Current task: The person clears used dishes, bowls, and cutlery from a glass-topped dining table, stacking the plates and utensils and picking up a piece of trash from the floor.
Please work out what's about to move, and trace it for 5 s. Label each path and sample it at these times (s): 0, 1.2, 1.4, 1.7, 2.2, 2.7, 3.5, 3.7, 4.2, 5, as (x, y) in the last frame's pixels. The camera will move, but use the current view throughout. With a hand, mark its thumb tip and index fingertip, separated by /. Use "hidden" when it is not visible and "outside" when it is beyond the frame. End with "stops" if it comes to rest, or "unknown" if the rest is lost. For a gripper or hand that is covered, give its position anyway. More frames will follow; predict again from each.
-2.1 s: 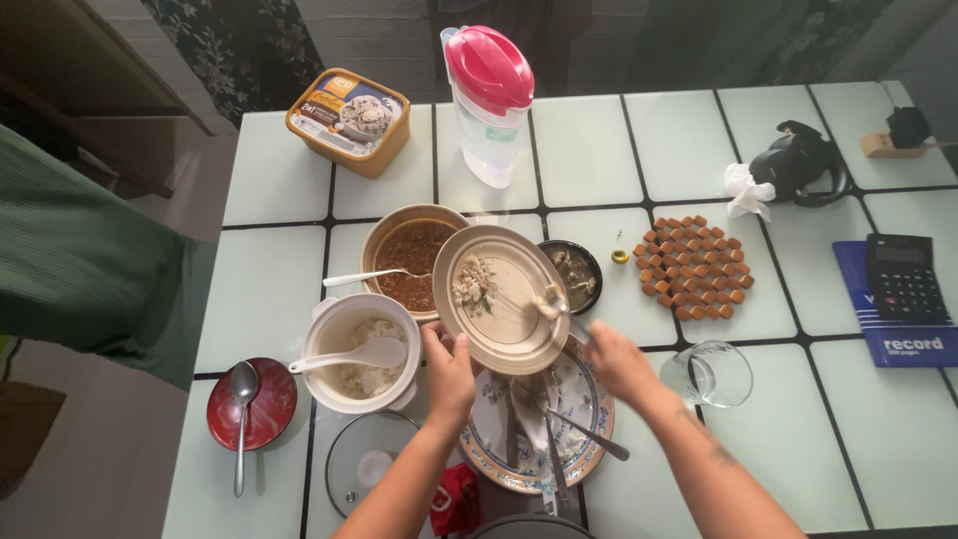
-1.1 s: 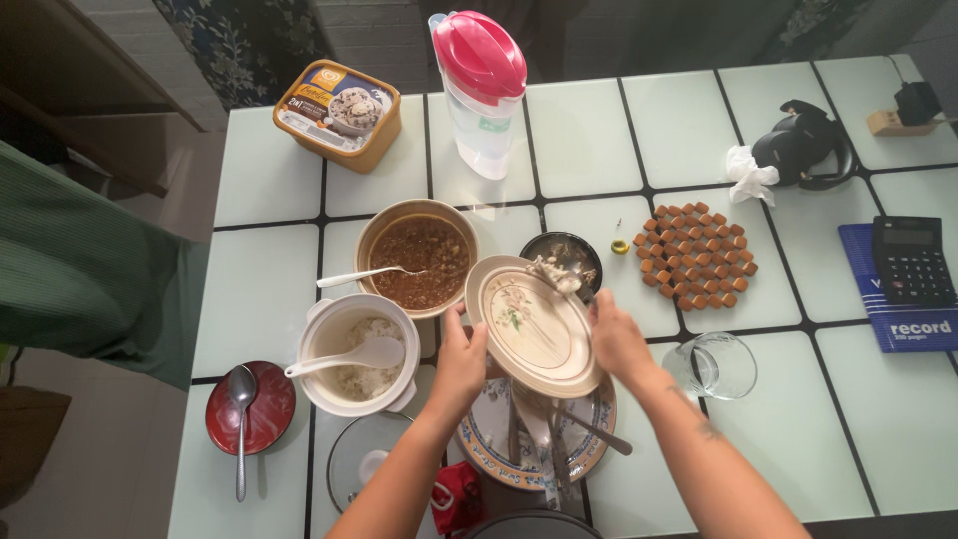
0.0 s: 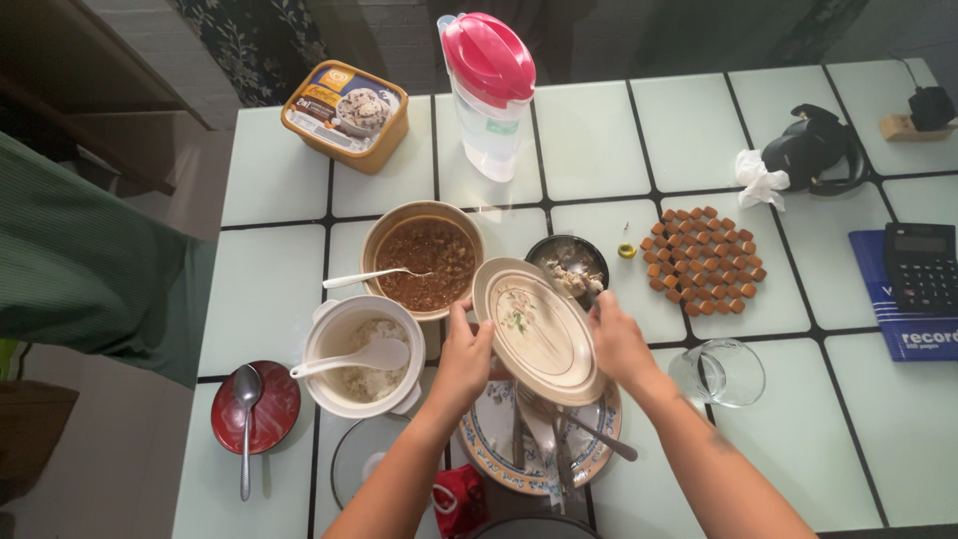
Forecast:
beige plate with green floral print: (539, 331) (477, 300) (412, 306) (389, 380) (409, 465) (419, 473) (670, 480) (708, 461) (710, 437) (710, 437)
metal fork: (587, 290) (598, 287) (585, 373) hidden hidden hidden hidden hidden hidden hidden
bunch of cutlery with white serving spoon: (548, 439) (548, 439) (548, 439) (537, 429) (528, 398) (501, 379) (688, 465) (713, 457) (728, 435) (705, 420)
left hand: (486, 319)/(474, 301) (407, 318)/(406, 297) (324, 349)/(321, 317) (292, 443)/(296, 410) (321, 519)/(317, 485) (337, 528)/(336, 493) (630, 504)/(620, 473) (661, 494)/(648, 464) (675, 505)/(629, 454) (571, 474)/(546, 427)
right hand: (592, 318)/(596, 311) (610, 332)/(613, 323) (606, 400)/(604, 387) (550, 439)/(577, 414) (554, 435)/(566, 419) (513, 415)/(529, 404) (718, 505)/(727, 489) (741, 497)/(751, 478) (752, 485)/(759, 460) (638, 380)/(627, 356)

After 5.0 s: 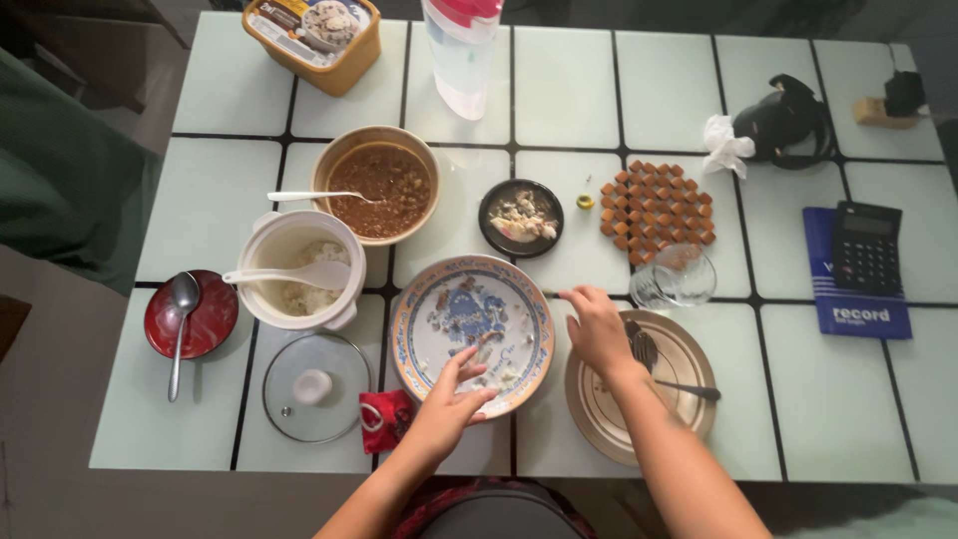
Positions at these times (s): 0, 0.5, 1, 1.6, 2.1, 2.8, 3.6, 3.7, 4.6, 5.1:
blue patterned plate with orange rim: (472, 335) (472, 335) (472, 335) (470, 333) (456, 341) (446, 336) (447, 234) (447, 236) (470, 266) (461, 260)
metal spoon: hidden hidden hidden (650, 367) (639, 364) (633, 365) (498, 280) (512, 255) (459, 244) (479, 251)
small green citrus half: (585, 201) (576, 205) (540, 204) stops
left hand: (487, 392)/(473, 351) (402, 355)/(380, 325) (404, 344)/(389, 321) (405, 348)/(392, 337) (380, 348)/(376, 340) (361, 348)/(362, 342) (368, 241)/(366, 233) (364, 238)/(365, 233) (401, 245)/(399, 242) (398, 241)/(394, 235)
right hand: (570, 319)/(563, 294) (575, 222)/(569, 201) (562, 223)/(569, 193) (654, 399)/(669, 397) (669, 391)/(670, 387) (643, 402)/(648, 394) (548, 300)/(535, 291) (557, 280)/(544, 270) (494, 274)/(482, 262) (510, 268)/(500, 256)

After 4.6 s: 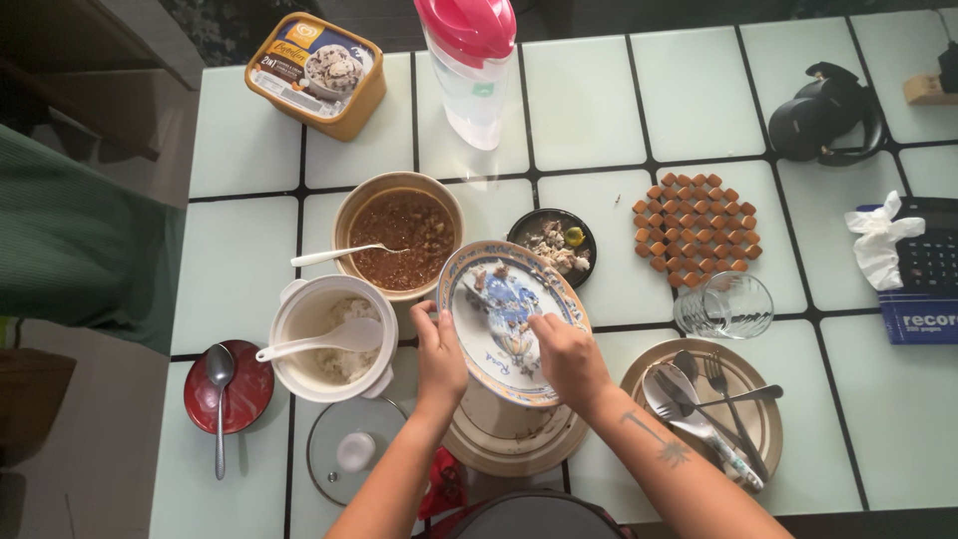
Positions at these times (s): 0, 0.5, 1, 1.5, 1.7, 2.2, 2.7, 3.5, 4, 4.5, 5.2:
blue patterned plate with orange rim: (513, 322) (504, 319) (502, 313) (492, 314) (492, 312) (503, 319) (493, 309) (468, 297) (476, 298) (472, 282) (472, 306)
metal spoon: (503, 307) (525, 314) (541, 291) (540, 284) (502, 318) (528, 288) (554, 291) (548, 329) (530, 313) (543, 320) (546, 299)
left hand: (441, 314)/(438, 307) (439, 311)/(433, 303) (442, 310)/(435, 298) (424, 310)/(419, 285) (428, 308)/(420, 284) (436, 311)/(427, 288) (426, 307)/(420, 283) (404, 308)/(397, 279) (410, 304)/(407, 276) (410, 299)/(399, 267) (411, 314)/(400, 286)
right hand: (543, 337)/(530, 325) (561, 329)/(549, 318) (566, 334)/(556, 322) (575, 316)/(565, 303) (549, 339)/(535, 326) (569, 305)/(564, 297) (591, 309)/(584, 299) (592, 356)/(583, 346) (576, 333)/(568, 325) (588, 350)/(582, 346) (571, 326)/(565, 320)

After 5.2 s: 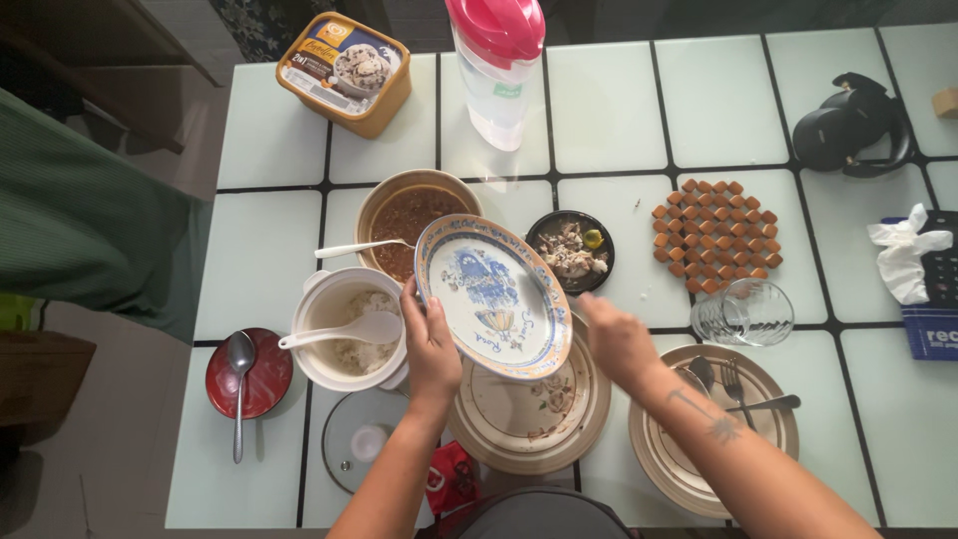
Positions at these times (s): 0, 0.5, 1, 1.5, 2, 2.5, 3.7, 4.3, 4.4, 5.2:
beige plate with green floral print: (713, 431) (713, 431) (713, 431) (713, 431) (713, 431) (713, 431) (681, 430) (563, 393) (564, 394) (542, 396)
blue patterned plate with orange rim: (493, 296) (486, 294) (498, 308) (473, 346) (516, 411) (537, 410) (537, 410) (537, 410) (537, 410) hidden
metal fork: (741, 403) (741, 403) (741, 403) (741, 403) (741, 403) hidden (715, 398) (577, 363) (578, 364) hidden
bunch of cutlery with white serving spoon: (704, 404) (704, 404) (704, 404) (704, 404) (704, 404) (704, 404) (678, 419) (559, 386) (560, 387) (529, 384)
metal spoon: (563, 295) (577, 274) (562, 284) (583, 270) (566, 371) (571, 391) (553, 406) (492, 433) (499, 432) (535, 410)
left hand: (432, 302)/(421, 275) (423, 298)/(415, 272) (435, 309)/(427, 284) (402, 344)/(397, 312) (440, 408)/(439, 383) (462, 397)/(438, 372) (554, 439)/(557, 432) (489, 478)/(489, 472) (496, 479)/(497, 473) (460, 470)/(457, 454)
right hand: (588, 321)/(582, 315) (617, 304)/(606, 298) (576, 312)/(578, 306) (608, 300)/(605, 297) (596, 414)/(596, 397) (728, 418)/(724, 404) (777, 454)/(768, 436) (637, 426)/(641, 424) (630, 430)/(645, 440) (562, 428)/(563, 435)

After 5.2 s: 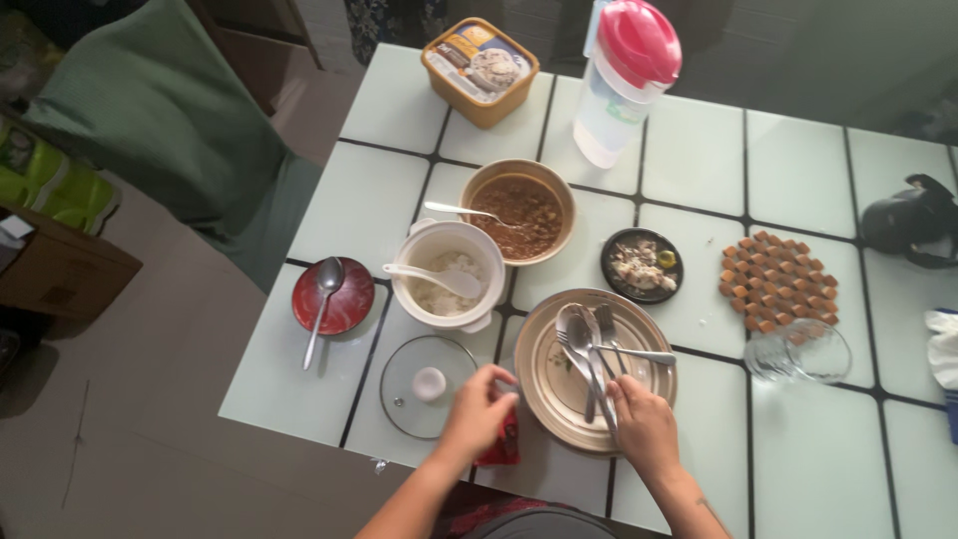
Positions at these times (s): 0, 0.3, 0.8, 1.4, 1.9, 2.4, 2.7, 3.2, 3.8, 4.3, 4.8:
glass lid with white knob: (430, 386) (429, 378) (415, 379) (404, 265) (440, 267) (438, 268) (453, 272) (449, 330) (669, 405) (748, 452) (789, 420)
white plastic rice paddle: (442, 279) (442, 279) (411, 268) (542, 271) (630, 366) (600, 352) (609, 353) stops
white rice pot: (449, 275) (449, 275) (449, 275) (449, 275) (449, 275) (439, 273) (456, 279) (453, 338) (658, 402) (743, 453) (780, 417)
small red bowl: (332, 295) (332, 295) (332, 295) (332, 295) (332, 295) (332, 295) (332, 295) (332, 295) (323, 289) (382, 321) (535, 367)
long metal tablespoon: (323, 304) (323, 304) (323, 304) (323, 304) (323, 304) (323, 304) (323, 304) (323, 304) (314, 300) (369, 325) (518, 366)
left hand: (514, 399)/(513, 386) (424, 378)/(413, 354) (419, 392)/(415, 355) (408, 275)/(394, 234) (447, 277)/(444, 240) (401, 274)/(373, 252) (409, 285)/(410, 285) (352, 341)/(363, 345) (341, 324)/(324, 328) (381, 359)/(361, 346) (518, 406)/(506, 389)
right hand: (614, 380)/(611, 391) (549, 364)/(538, 336) (413, 280)/(413, 251) (540, 264)/(538, 262) (635, 373)/(639, 359) (591, 402)/(590, 379) (552, 346)/(552, 335) (489, 353)/(484, 339) (712, 452)/(692, 438) (774, 509)/(776, 484) (759, 449)/(766, 440)

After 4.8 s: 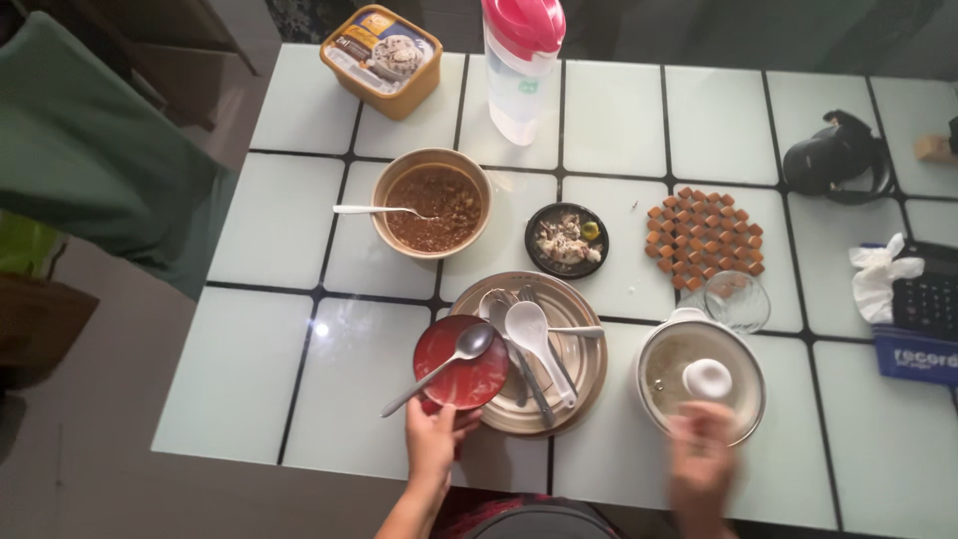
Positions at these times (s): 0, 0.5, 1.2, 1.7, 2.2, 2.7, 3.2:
beige plate with green floral print: (527, 355) (527, 355) (527, 355) (527, 355) (530, 360) (493, 371) (341, 408)
bunch of cutlery with white serving spoon: (522, 349) (522, 349) (522, 349) (522, 349) (546, 357) (509, 362) (363, 391)
white plastic rice paddle: (537, 344) (537, 344) (537, 344) (537, 344) (544, 336) (505, 341) (344, 377)
small red bowl: (460, 362) (486, 354) (459, 369) (495, 372) (492, 365) (434, 380) (258, 448)
long metal tablespoon: (448, 362) (461, 371) (538, 351) (547, 327) (545, 324) (505, 325) (339, 353)
left hand: (448, 404)/(438, 387) (482, 388)/(470, 370) (452, 398)/(439, 387) (464, 387)/(449, 366) (468, 332)/(456, 323) (407, 331)/(418, 325) (224, 395)/(256, 385)
right hand: (679, 418)/(685, 408) (485, 367)/(470, 354) (567, 357)/(544, 348) (590, 310)/(601, 303) (604, 328)/(609, 317) (587, 337)/(583, 329) (420, 345)/(424, 330)

